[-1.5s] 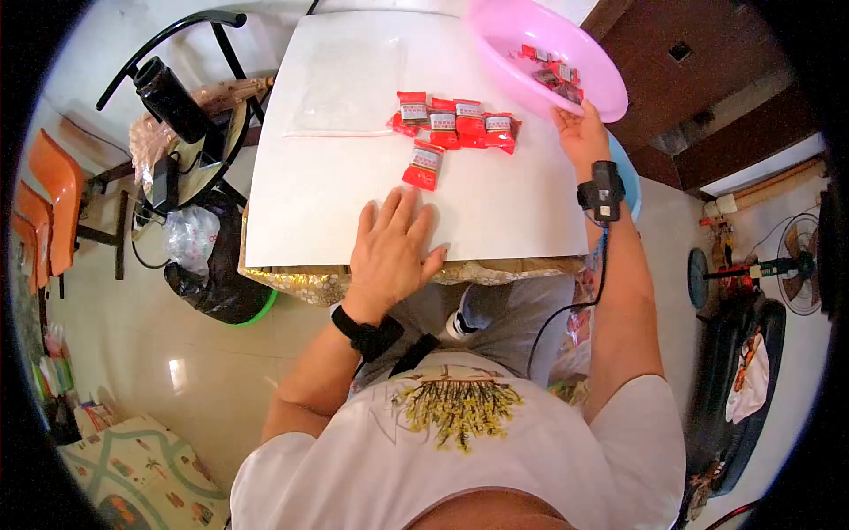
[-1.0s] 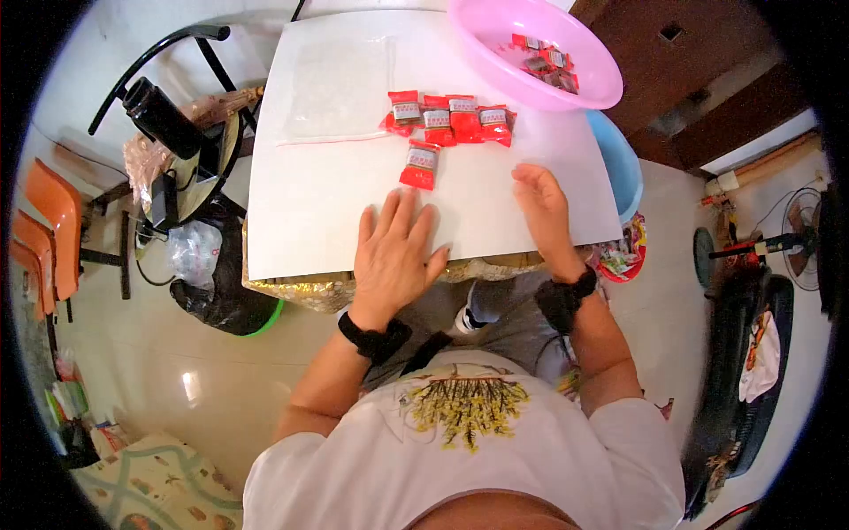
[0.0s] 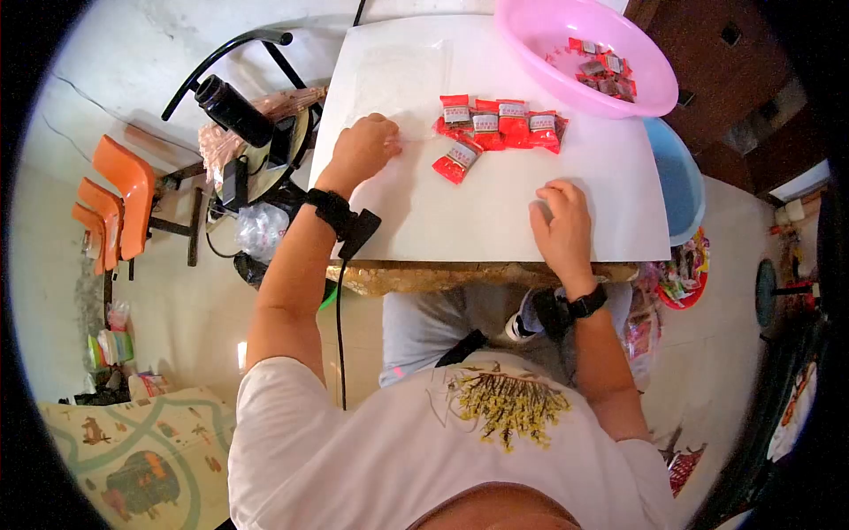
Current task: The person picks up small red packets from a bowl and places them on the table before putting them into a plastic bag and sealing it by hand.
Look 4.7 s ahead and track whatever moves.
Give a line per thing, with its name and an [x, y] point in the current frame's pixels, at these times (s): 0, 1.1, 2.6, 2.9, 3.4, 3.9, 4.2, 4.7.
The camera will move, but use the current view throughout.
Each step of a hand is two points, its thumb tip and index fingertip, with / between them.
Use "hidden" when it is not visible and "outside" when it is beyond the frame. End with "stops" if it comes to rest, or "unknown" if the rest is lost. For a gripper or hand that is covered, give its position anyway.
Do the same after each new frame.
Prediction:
clear plastic zip bag: [395, 90] [509, 196] [576, 210] [559, 209] [565, 220] [593, 225] [592, 229] [593, 222]
small red packet: [458, 159] [458, 159] [481, 232] [521, 266] [548, 233] [574, 193] [573, 202] [568, 164]
left hand: [394, 145]/[394, 134] [471, 230]/[461, 230] [469, 240]/[474, 220] [510, 263]/[516, 252] [547, 236]/[553, 237] [574, 225]/[582, 207] [562, 249]/[579, 223] [571, 220]/[578, 181]
right hand: [536, 208]/[543, 195] [520, 261]/[555, 216] [583, 270]/[588, 265] [562, 270]/[567, 266] [542, 289]/[544, 281] [567, 297]/[572, 284] [574, 298]/[580, 284] [574, 303]/[577, 292]

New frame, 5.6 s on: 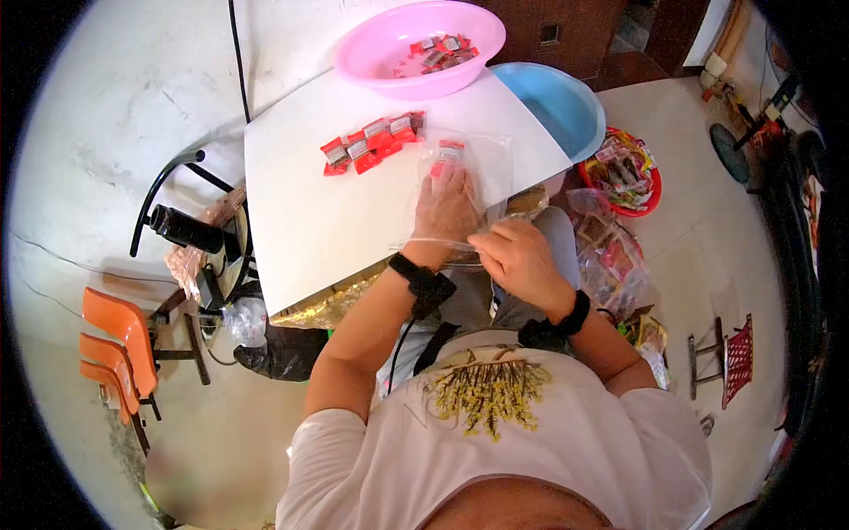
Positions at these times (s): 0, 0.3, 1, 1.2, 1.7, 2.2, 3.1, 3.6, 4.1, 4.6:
clear plastic zip bag: [460, 189] [460, 189] [445, 193] [446, 200] [447, 200] [446, 205] [454, 202] [460, 203] [460, 199] [441, 200]
small red packet: [334, 152] [334, 152] [334, 152] [334, 152] [335, 146] [327, 146] [454, 214] [437, 161] [434, 154] [420, 157]
left hand: [477, 203]/[464, 177] [481, 193]/[458, 160] [467, 287]/[469, 272] [384, 197]/[374, 207] [342, 148]/[327, 159] [327, 152]/[319, 156] [457, 229]/[455, 202] [465, 212]/[462, 192] [470, 199]/[468, 178] [459, 197]/[451, 171]
right hand: [481, 256]/[477, 241] [481, 256]/[477, 244] [482, 252]/[478, 239] [480, 259]/[474, 246] [481, 260]/[472, 248] [475, 261]/[469, 249] [457, 254]/[459, 246] [470, 257]/[470, 251] [476, 262]/[476, 254] [465, 255]/[463, 247]

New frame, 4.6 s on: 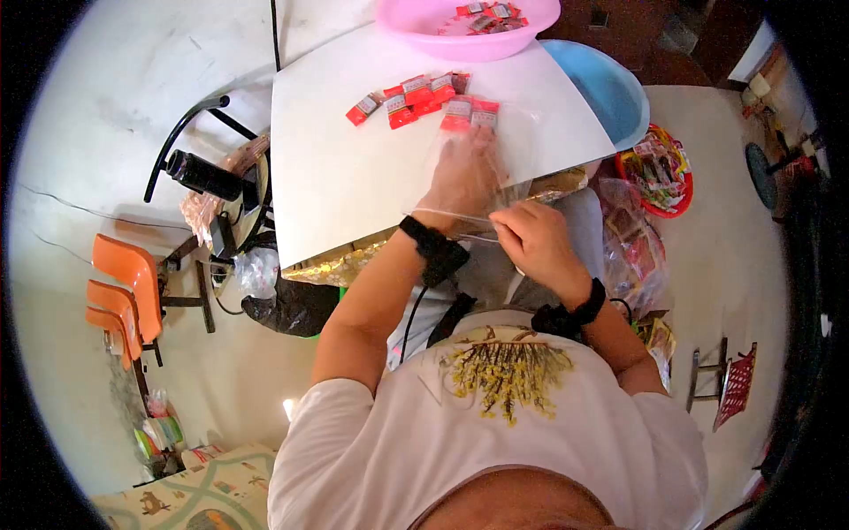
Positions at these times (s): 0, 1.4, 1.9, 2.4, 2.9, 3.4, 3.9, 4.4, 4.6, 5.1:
clear plastic zip bag: [480, 166] [483, 167] [491, 157] [499, 164] [499, 166] [493, 159] [488, 167] [486, 165] [488, 161] [499, 152]
small red packet: [395, 105] [388, 187] [474, 218] [519, 138] [516, 132] [519, 123] stops
small red packet: [363, 109] [363, 109] [363, 109] [363, 109] [363, 109] [363, 109] [366, 104] [356, 131] [362, 179] [488, 208]
left hand: [497, 166]/[491, 138] [376, 194]/[383, 185] [466, 212]/[474, 212] [515, 161]/[519, 154] [515, 181]/[522, 157] [500, 215]/[511, 187] [360, 109]/[356, 107] [353, 140]/[351, 137] [354, 186]/[360, 185] [474, 203]/[480, 212]
right hand: [499, 228]/[498, 218] [504, 220]/[507, 213] [496, 218]/[499, 209] [504, 225]/[507, 218] [509, 230]/[510, 223] [516, 224]/[516, 213] [516, 227]/[515, 218] [508, 226]/[509, 218] [509, 219]/[511, 211] [504, 218]/[505, 208]

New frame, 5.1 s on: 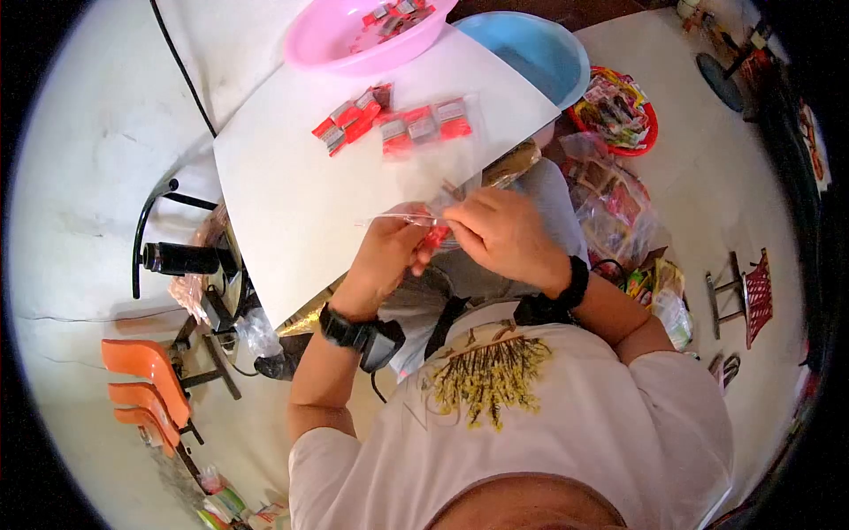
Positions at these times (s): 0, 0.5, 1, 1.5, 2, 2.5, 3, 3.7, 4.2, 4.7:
clear plastic zip bag: [430, 162] [438, 164] [443, 161] [434, 160] [432, 172] [423, 176] [421, 180] [421, 167] stops
small red packet: [440, 219] [461, 131] [463, 124] [449, 115] stops
small red packet: [330, 135] [330, 135] [330, 135] [330, 135] [330, 135] [328, 134] [310, 160] [426, 183] [413, 147] [419, 136]
left hand: [425, 219]/[434, 225] [454, 136]/[463, 135] [460, 136]/[457, 125] [450, 140]/[451, 130] [437, 273]/[444, 269] [334, 139]/[322, 145] [304, 172]/[305, 174] [413, 199]/[424, 196] [421, 145]/[425, 142] [437, 161]/[422, 136]
right hand: [456, 228]/[454, 217] [463, 240]/[458, 225] [475, 235]/[471, 222] [478, 224]/[472, 212] [480, 219]/[476, 207] [470, 224]/[467, 220] [462, 233]/[461, 224] [445, 230]/[448, 221] stops

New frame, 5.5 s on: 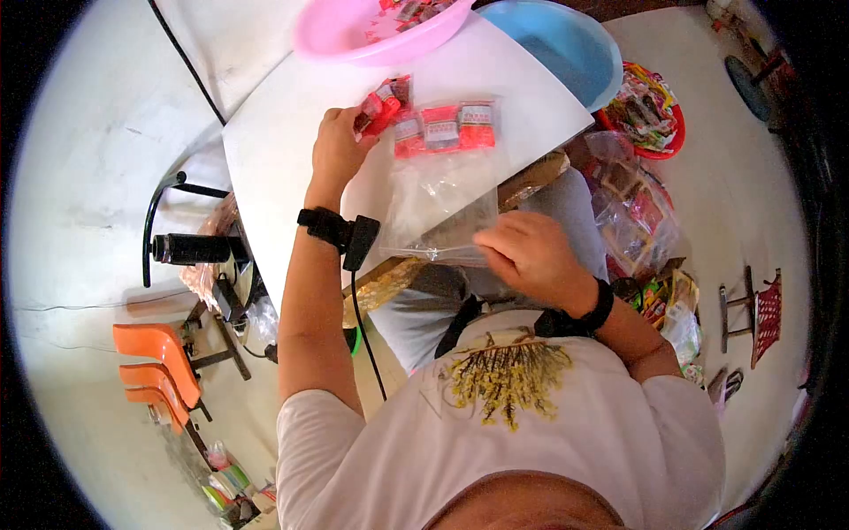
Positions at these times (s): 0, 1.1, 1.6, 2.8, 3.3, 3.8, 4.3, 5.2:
clear plastic zip bag: [443, 180] [432, 193] [439, 178] [436, 187] [432, 190] [435, 191] [435, 191] [446, 175]
small red packet: [367, 114] [429, 241] [422, 157] [416, 155] [407, 137] stops
left hand: [367, 135]/[360, 112] [410, 255]/[422, 241] [427, 197]/[432, 166] [417, 177]/[419, 171] [420, 177]/[403, 147] [424, 160]/[414, 138] [443, 175]/[441, 154] [391, 106]/[365, 112]
right hand: [486, 254]/[483, 243] [453, 250]/[455, 241] [448, 254]/[451, 243] [445, 264]/[444, 258] [443, 268]/[442, 261] [444, 269]/[443, 262] [446, 269]/[449, 261] [484, 256]/[484, 246]

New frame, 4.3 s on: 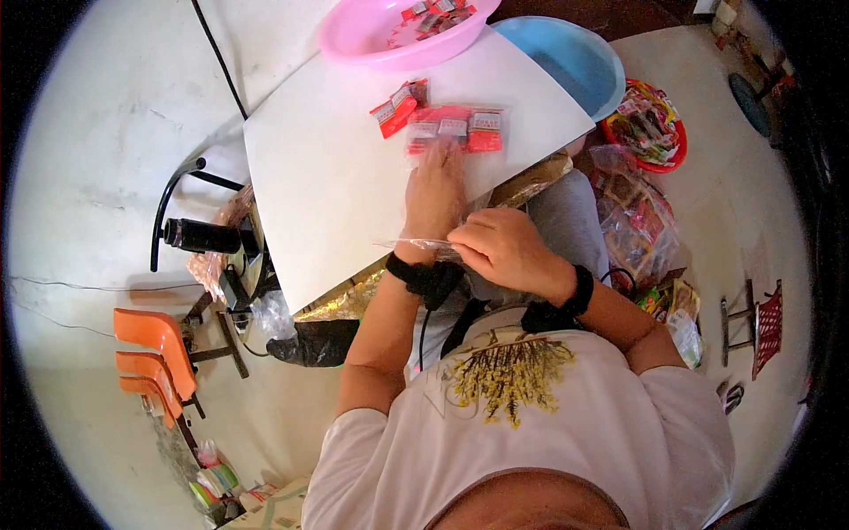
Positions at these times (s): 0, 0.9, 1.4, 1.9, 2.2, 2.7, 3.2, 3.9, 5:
small red packet: [402, 99] [402, 98] [371, 99] [440, 248] [470, 188] [481, 165] [486, 160] [479, 163] [479, 163]
small red packet: [387, 118] [387, 118] [387, 118] [387, 118] [387, 118] [387, 118] [387, 118] [387, 118] [439, 276]
left hand: [457, 168]/[456, 150] [410, 107]/[385, 111] [370, 117]/[376, 119] [421, 258]/[427, 254] [463, 203]/[463, 184] [478, 175]/[463, 156] [478, 178]/[474, 172] [376, 115]/[364, 110] [428, 269]/[432, 247]
right hand: [458, 249]/[461, 241] [493, 239]/[494, 230] [479, 239]/[481, 230] [465, 237]/[467, 227] [467, 239]/[465, 230] [469, 252]/[473, 242] [477, 242]/[475, 236] [491, 234]/[493, 224] [460, 241]/[462, 232]

